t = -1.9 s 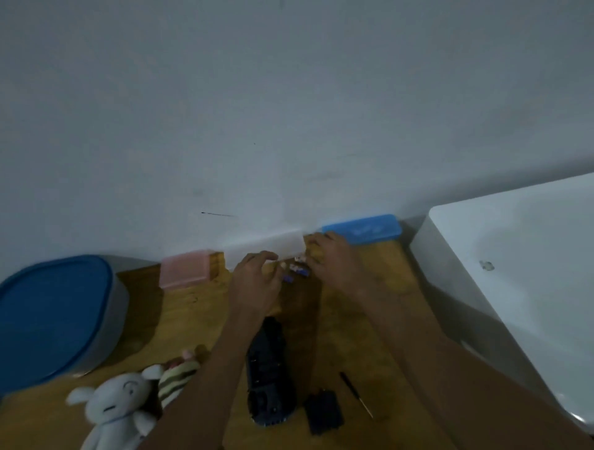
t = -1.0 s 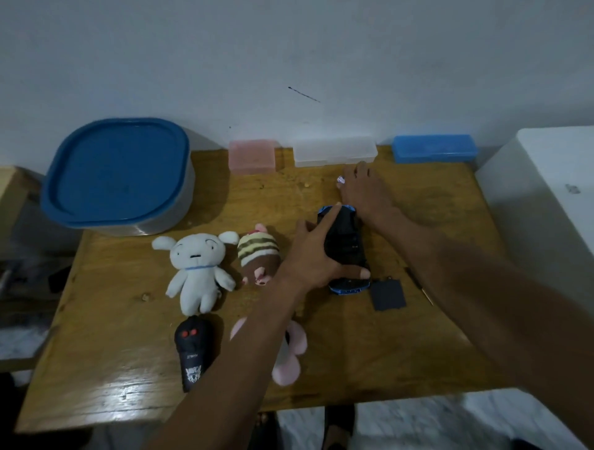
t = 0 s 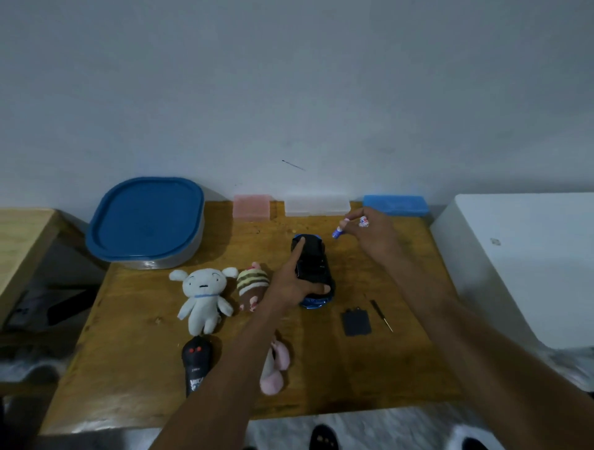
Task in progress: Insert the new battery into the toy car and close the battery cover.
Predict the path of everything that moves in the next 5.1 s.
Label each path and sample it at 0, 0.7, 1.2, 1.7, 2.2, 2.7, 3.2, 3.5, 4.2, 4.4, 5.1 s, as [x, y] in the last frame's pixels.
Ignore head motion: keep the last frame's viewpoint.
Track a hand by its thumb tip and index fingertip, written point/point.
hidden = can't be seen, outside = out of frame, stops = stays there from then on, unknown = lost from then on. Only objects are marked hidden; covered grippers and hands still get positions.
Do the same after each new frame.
blue toy car: [313, 270] [316, 254] [317, 255] [315, 251] [316, 247] [320, 249] [316, 251] [315, 253] [319, 254] [317, 252] [316, 244]
blue and white batteries: [349, 225] [338, 235] [336, 241] [327, 242] [326, 238] [323, 239] [318, 236] [313, 242] [317, 250] [316, 246] [318, 240]
left hand: [328, 292]/[303, 241] [330, 280]/[308, 223] [331, 281]/[307, 226] [329, 277]/[306, 220] [329, 273]/[306, 215] [331, 276]/[309, 218] [327, 279]/[309, 218] [324, 279]/[311, 221] [325, 283]/[314, 226] [324, 282]/[309, 223] [322, 276]/[307, 214]
right hand: [342, 220]/[347, 219] [328, 232]/[336, 234] [329, 237]/[336, 235] [321, 237]/[327, 242] [320, 233]/[326, 242] [346, 228]/[340, 241] [315, 237]/[313, 228] [313, 241]/[308, 230] [319, 253]/[316, 248] [328, 235]/[318, 235] [334, 238]/[340, 232]

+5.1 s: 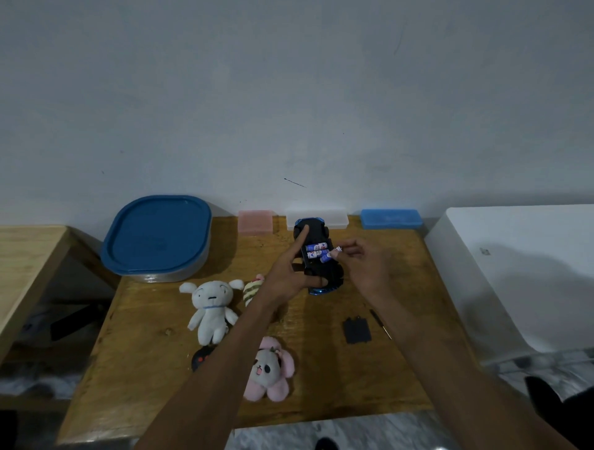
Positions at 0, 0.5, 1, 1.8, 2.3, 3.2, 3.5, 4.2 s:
blue toy car: [317, 256] [318, 257] [324, 254] [332, 274] [320, 275] [309, 271] [311, 271] [313, 268]
blue and white batteries: [320, 252] [320, 255] [324, 253] [332, 272] [321, 273] hidden hidden hidden
black battery cover: [356, 330] [356, 330] [356, 330] [354, 331] [358, 303] [309, 270] [310, 269] [313, 266]
left hand: [324, 286]/[309, 229] [327, 286]/[311, 229] [332, 282]/[317, 227] [334, 305]/[325, 245] [322, 306]/[314, 247] [310, 302]/[306, 243] [310, 301]/[305, 243] [314, 299]/[314, 250]
right hand: [335, 250]/[340, 244] [328, 259]/[333, 258] [333, 253]/[335, 253] [348, 334]/[356, 325] [364, 292]/[364, 292] [320, 254]/[318, 250] stops

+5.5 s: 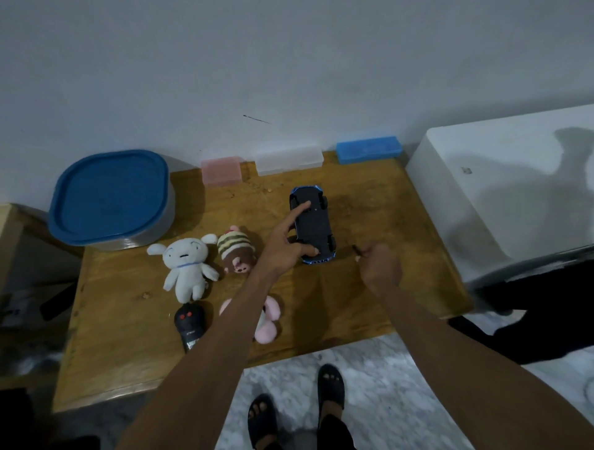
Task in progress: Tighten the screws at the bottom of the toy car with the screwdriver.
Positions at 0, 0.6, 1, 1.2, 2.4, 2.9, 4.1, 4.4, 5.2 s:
blue toy car: [313, 225] [303, 217] [299, 217] [297, 218] [293, 225] [298, 225] [306, 218] [305, 219] [313, 227]
black battery cover: [314, 224] [304, 216] [299, 216] [297, 217] [293, 223] [298, 223] [305, 217] [305, 218] hidden
small screwdriver: [357, 251] [332, 179] [313, 185] [310, 186] [298, 187] [302, 185] [306, 180] [308, 183] [373, 175]
left hand: [315, 253]/[310, 204] [307, 247]/[301, 196] [302, 247]/[296, 196] [299, 249]/[294, 197] [296, 254]/[290, 205] [301, 253]/[295, 204] [308, 248]/[303, 198] [309, 248]/[302, 199] [322, 235]/[314, 190]
right hand: [360, 255]/[357, 251] [338, 176]/[339, 173] [320, 182]/[324, 178] [319, 183]/[322, 178] [303, 185]/[308, 176] [304, 184]/[313, 180] [310, 174]/[318, 163] [312, 180]/[320, 175] [365, 174]/[374, 170]

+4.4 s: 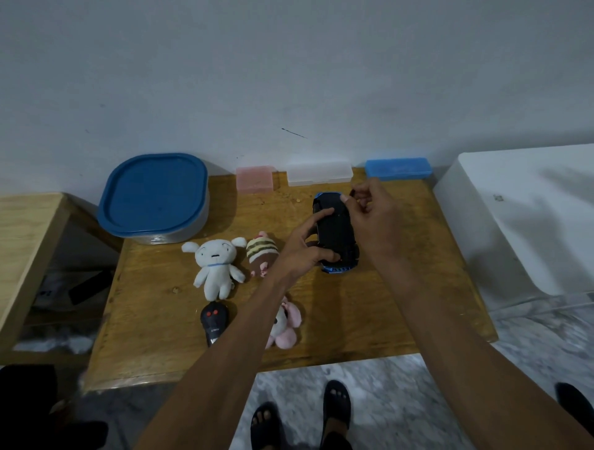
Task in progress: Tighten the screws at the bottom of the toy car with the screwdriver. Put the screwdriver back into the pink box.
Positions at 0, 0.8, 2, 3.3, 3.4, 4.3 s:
blue toy car: [335, 232] [342, 240] [351, 242] [340, 247] stops
small screwdriver: [348, 199] [396, 200] [406, 204] [312, 175] [294, 176] [266, 181]
left hand: [336, 260]/[334, 213] [350, 249]/[346, 205] [368, 240]/[348, 211] [269, 182]/[255, 174] [257, 183]/[245, 174] [245, 190]/[242, 170]
right hand: [346, 195]/[354, 191] [398, 194]/[406, 190] [412, 197]/[419, 194] [315, 175]/[312, 167] [294, 174]/[290, 169] [266, 180]/[264, 174]

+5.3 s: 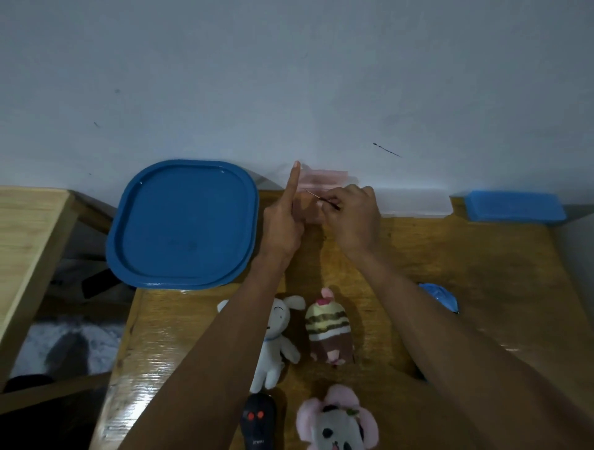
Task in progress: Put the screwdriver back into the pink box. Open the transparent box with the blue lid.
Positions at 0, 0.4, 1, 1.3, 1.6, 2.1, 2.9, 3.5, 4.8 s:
large blue lid: [183, 224] [183, 224] [183, 224] [183, 224] [183, 224] [183, 224] [181, 224] [184, 224] [153, 411]
left hand: [298, 205]/[289, 164] [299, 208]/[291, 166] [303, 217]/[290, 175] [304, 212]/[301, 193] [296, 213]/[302, 202] [185, 172]/[159, 149] [167, 242]/[110, 201] [172, 243]/[120, 208] outside/[62, 397]
right hand: [320, 200]/[324, 194] [329, 193]/[337, 181] [334, 213]/[336, 207] [330, 207]/[339, 189] [330, 207]/[337, 190] [240, 189]/[269, 167] [193, 240]/[238, 204] [183, 235]/[239, 197] [162, 443]/[224, 365]

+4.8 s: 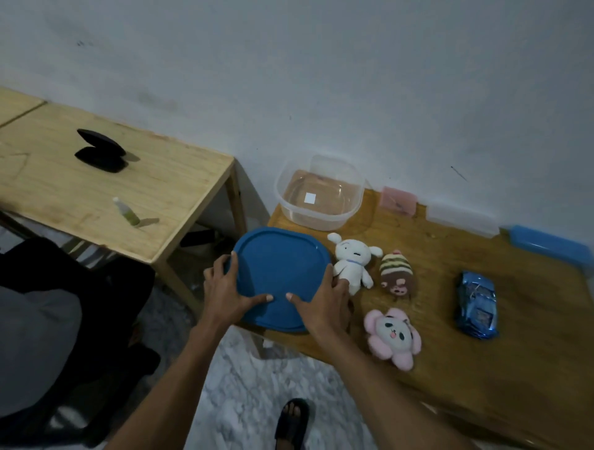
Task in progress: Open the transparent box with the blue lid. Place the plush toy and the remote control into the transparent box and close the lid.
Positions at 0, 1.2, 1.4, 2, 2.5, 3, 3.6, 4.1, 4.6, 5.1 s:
white dog plush toy: [352, 264] [353, 265] [357, 262] [340, 174] [308, 180] stops
striped brown plush toy: [396, 275] [393, 270] [398, 268] [386, 174] [335, 177] [334, 178] [342, 189] [342, 189] [342, 189] hidden
pink flower panda plush toy: [393, 337] [393, 337] [393, 337] [393, 337] [393, 337] [393, 337] [393, 337] [386, 333] [395, 282] [350, 184]
black remote control: [340, 318] [340, 318] [340, 318] [340, 318] [340, 318] [340, 318] [340, 318] [347, 313] [346, 273] [308, 182]
left hand: [273, 292]/[233, 253] [368, 279]/[360, 242] [370, 274]/[362, 236] [351, 184]/[338, 145] [313, 183]/[306, 157] [314, 184]/[308, 164] [363, 240]/[344, 213] [362, 330]/[344, 296] [361, 284]/[343, 249] [318, 191]/[304, 161]
right hand: [288, 291]/[331, 264] [378, 274]/[397, 249] [388, 275]/[402, 250] [380, 178]/[394, 154] [329, 181]/[341, 163] [326, 179]/[348, 165] [390, 231]/[407, 217] [377, 340]/[397, 312] [390, 286]/[409, 266] [342, 182]/[363, 169]

